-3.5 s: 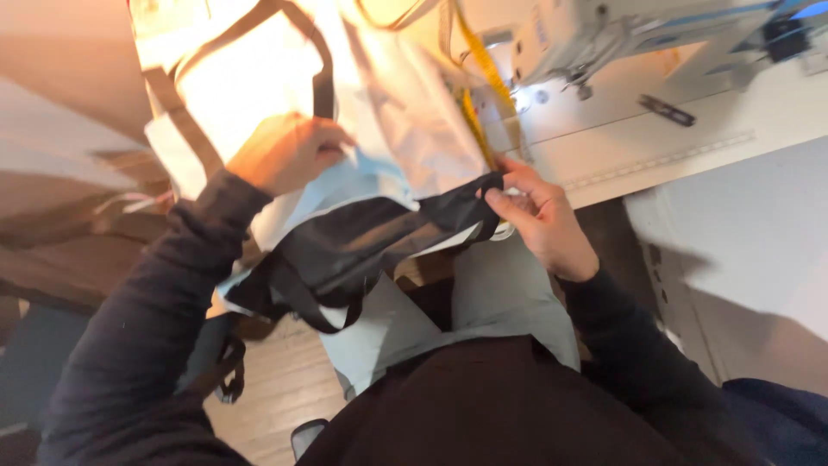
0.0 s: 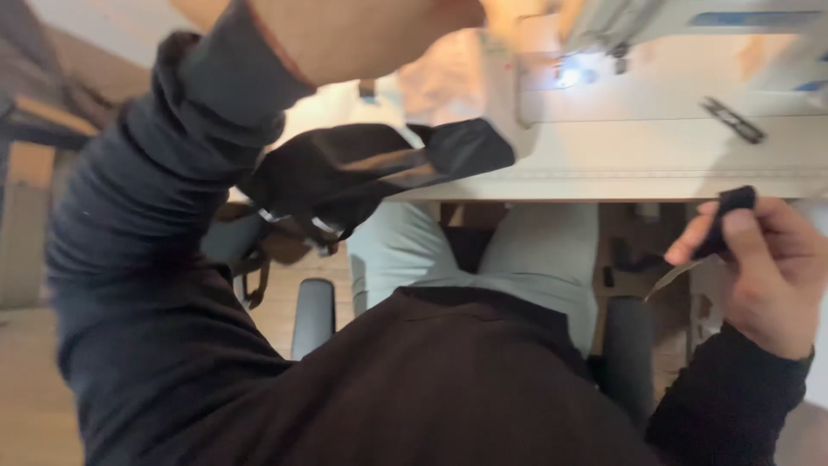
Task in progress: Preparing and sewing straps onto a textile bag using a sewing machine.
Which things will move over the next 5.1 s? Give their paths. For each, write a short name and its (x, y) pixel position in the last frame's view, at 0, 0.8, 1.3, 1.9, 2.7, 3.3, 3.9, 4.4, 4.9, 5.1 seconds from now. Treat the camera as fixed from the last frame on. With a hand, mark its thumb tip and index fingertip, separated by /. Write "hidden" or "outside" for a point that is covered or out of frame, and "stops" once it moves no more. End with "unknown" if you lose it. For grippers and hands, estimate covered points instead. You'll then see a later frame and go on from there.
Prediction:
pink, white and light blue tote bag: (375, 129) (323, 93) (315, 69) (286, 80) (293, 43) (294, 81) (313, 103) (300, 124) (191, 203) (143, 133)
black webbing strap: (718, 227) (417, 101) (422, 47) (397, 67) (405, 102) (398, 106) (409, 110) (359, 84) (442, 102) (466, 108)
left hand: (474, 17)/(466, 12) (344, 28)/(348, 17) (346, 7)/outside (342, 44)/(339, 34) (352, 78)/(351, 56) (353, 52)/(369, 49) (364, 63)/(364, 58) (260, 21)/(261, 5) unknown
right hand: (740, 212)/(720, 218) (407, 65)/(396, 77) (388, 1)/(391, 3) (376, 24)/(391, 24) (389, 67)/(392, 72) (383, 76)/(381, 80) (390, 74)/(388, 77) (450, 158)/(442, 119) (320, 109)/(321, 74) (360, 143)/(356, 119)

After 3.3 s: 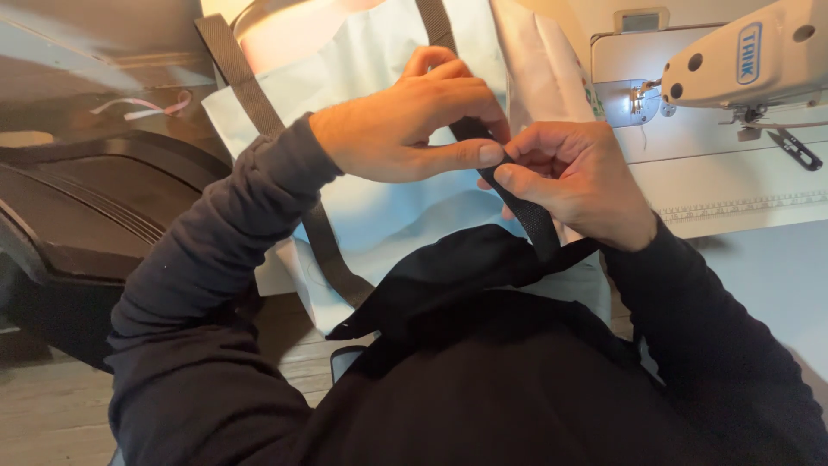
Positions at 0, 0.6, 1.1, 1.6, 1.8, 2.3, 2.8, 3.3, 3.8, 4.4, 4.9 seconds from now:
pink, white and light blue tote bag: (395, 194) (431, 228) (455, 289) (204, 293) (162, 266) (359, 235) (387, 238) (396, 287) (403, 282) (363, 263) (358, 254)
black webbing strap: (528, 211) (551, 224) (547, 247) (579, 202) (588, 191) (688, 209) (666, 208) (641, 175) (647, 173) (681, 197) (656, 202)
left hand: (489, 164)/(494, 146) (499, 173)/(491, 160) (445, 208)/(446, 187) unknown
right hand: (503, 172)/(494, 170) (522, 176)/(507, 171) (588, 264)/(584, 226) (341, 144)/(335, 99) (380, 168)/(369, 137) (786, 192)/(730, 168) (635, 187)/(624, 182) (634, 174)/(623, 167) (639, 175)/(626, 168) (635, 153)/(631, 159) (644, 140)/(647, 125)

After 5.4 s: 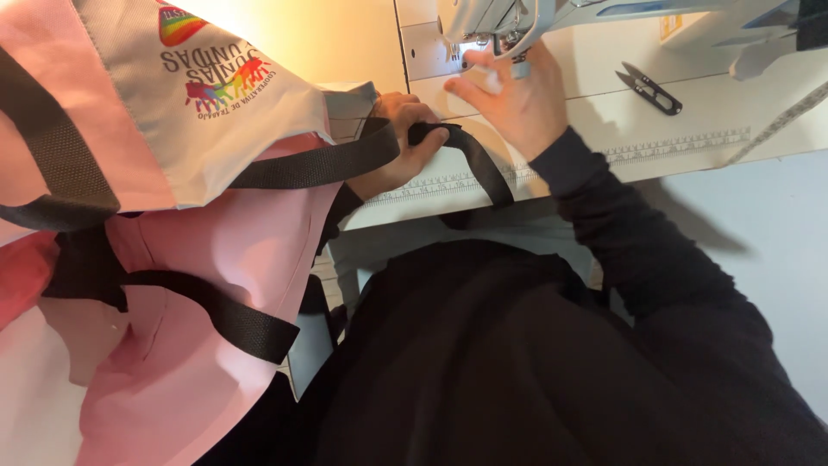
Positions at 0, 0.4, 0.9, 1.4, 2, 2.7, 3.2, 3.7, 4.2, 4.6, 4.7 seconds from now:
pink, white and light blue tote bag: (155, 214) (158, 218) (159, 221) (162, 223) (138, 194) (140, 209) (127, 219) (120, 202) (137, 221) (147, 221) (151, 227)
black webbing strap: (483, 166) (485, 165) (482, 168) (477, 171) (465, 165) (543, 165) (500, 170) (483, 170) (522, 95) (614, 78) (584, 84)
left hand: (445, 133)/(432, 127) (446, 133)/(433, 128) (446, 137)/(433, 127) (445, 138)/(433, 134) (439, 108)/(430, 104) (454, 105)/(442, 105) (456, 139)/(445, 134) (456, 107)/(447, 113) (451, 103)/(438, 100) (452, 102)/(442, 101) (456, 108)/(445, 104)
right hand: (454, 83)/(474, 61) (466, 92)/(475, 87) (469, 121)/(467, 110) (499, 85)/(486, 66) (521, 41)/(526, 28) (490, 96)/(481, 100) (507, 90)/(505, 85) (484, 122)/(471, 108) (567, 89)/(602, 76) (525, 95)/(528, 77) (483, 98)/(484, 76)

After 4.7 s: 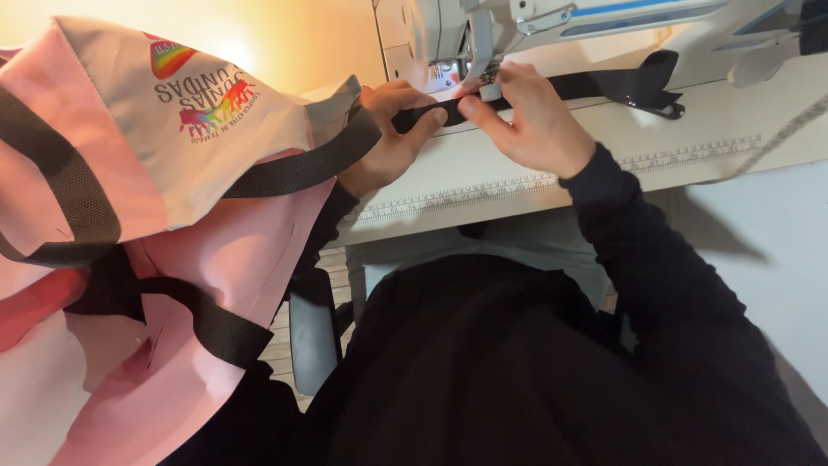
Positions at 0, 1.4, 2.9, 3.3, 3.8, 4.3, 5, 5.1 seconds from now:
pink, white and light blue tote bag: (149, 233) (166, 251) (158, 224) (161, 232) (154, 242) (144, 243) (160, 237) (160, 238)
black webbing strap: (576, 85) (576, 117) (640, 120) (630, 141) (592, 137) (593, 148) (578, 136) (575, 137)
left hand: (445, 113)/(436, 108) (443, 113)/(426, 115) (425, 128)/(433, 117) (423, 139)/(425, 139) (427, 173)/(445, 146) (419, 184)/(445, 155) (423, 180)/(445, 142) (425, 187)/(445, 142)
right hand: (472, 103)/(473, 80) (474, 121)/(479, 104) (486, 124)/(488, 106) (481, 141)/(483, 126) (475, 143)/(479, 119) (470, 146)/(484, 119) (680, 224)/(729, 195) (672, 219)/(730, 188)

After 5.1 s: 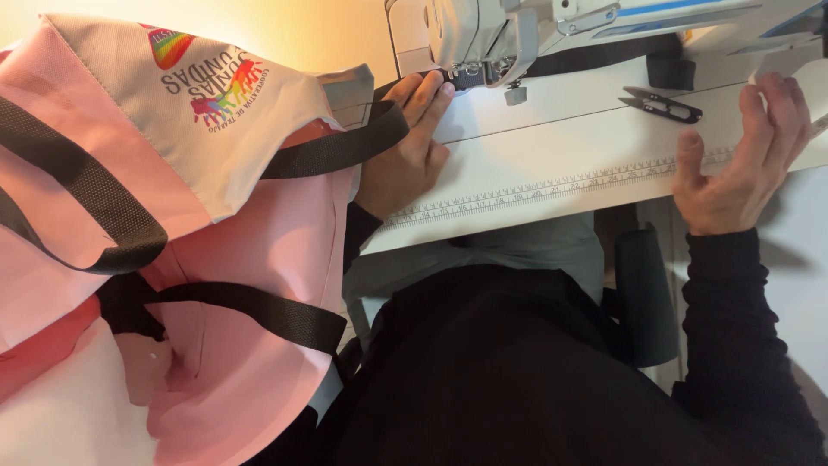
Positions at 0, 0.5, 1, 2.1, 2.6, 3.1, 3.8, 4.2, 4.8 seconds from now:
pink, white and light blue tote bag: (175, 233) (181, 230) (187, 230) (198, 239) (199, 238) (201, 242) stops
black webbing strap: (582, 60) (582, 54) (585, 53) (584, 56) (581, 58) (582, 61) (661, 71) (660, 70) (567, 64)
left hand: (429, 139)/(445, 87) (434, 158)/(446, 78) (434, 158)/(445, 73) (428, 157)/(446, 72) (426, 165)/(450, 80) (425, 165)/(451, 83) (426, 162)/(436, 87) (434, 161)/(431, 92) (440, 175)/(436, 93)
right hand: (685, 132)/(745, 90) (690, 134)/(740, 92) (692, 132)/(739, 94) (703, 138)/(712, 124) (698, 135)/(709, 122) (700, 136)/(715, 120) (703, 135)/(716, 126) (704, 139)/(705, 134) (690, 143)/(707, 131)

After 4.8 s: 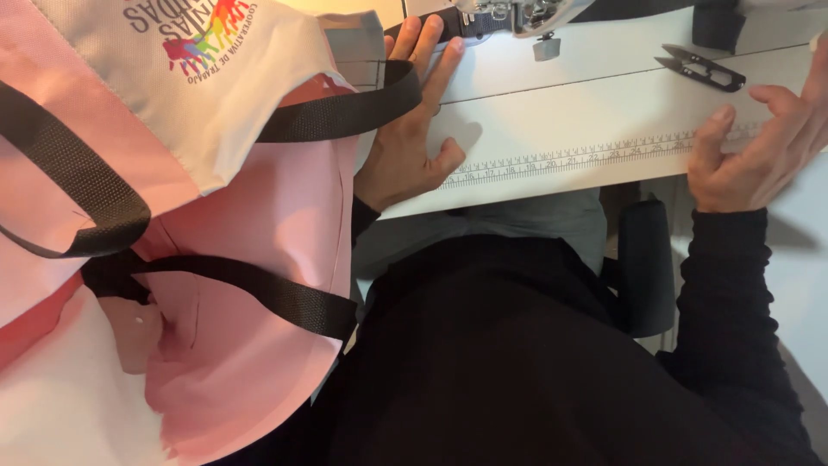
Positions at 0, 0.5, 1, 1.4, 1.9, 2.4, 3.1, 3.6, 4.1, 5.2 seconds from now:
black webbing strap: (615, 10) (712, 29) (710, 36) (705, 39) (702, 40) (698, 38) (609, 13) (594, 19) (579, 22) (583, 26)
left hand: (449, 137)/(452, 39) (441, 125)/(448, 24) (444, 126)/(458, 29) (450, 124)/(455, 27) (473, 134)/(465, 38) (541, 97)/(500, 21) (550, 97)/(502, 21) (550, 99)/(502, 20) (541, 106)/(503, 29) (542, 115)/(517, 35)
right hand: (731, 114)/(754, 100) (731, 122)/(754, 107) (516, 75)/(524, 58) (513, 80)/(517, 51) (516, 80)/(521, 61) (554, 71)/(560, 18) (737, 115)/(781, 76) (746, 108)/(769, 75) (744, 91)/(789, 56) (639, 104)/(669, 48)

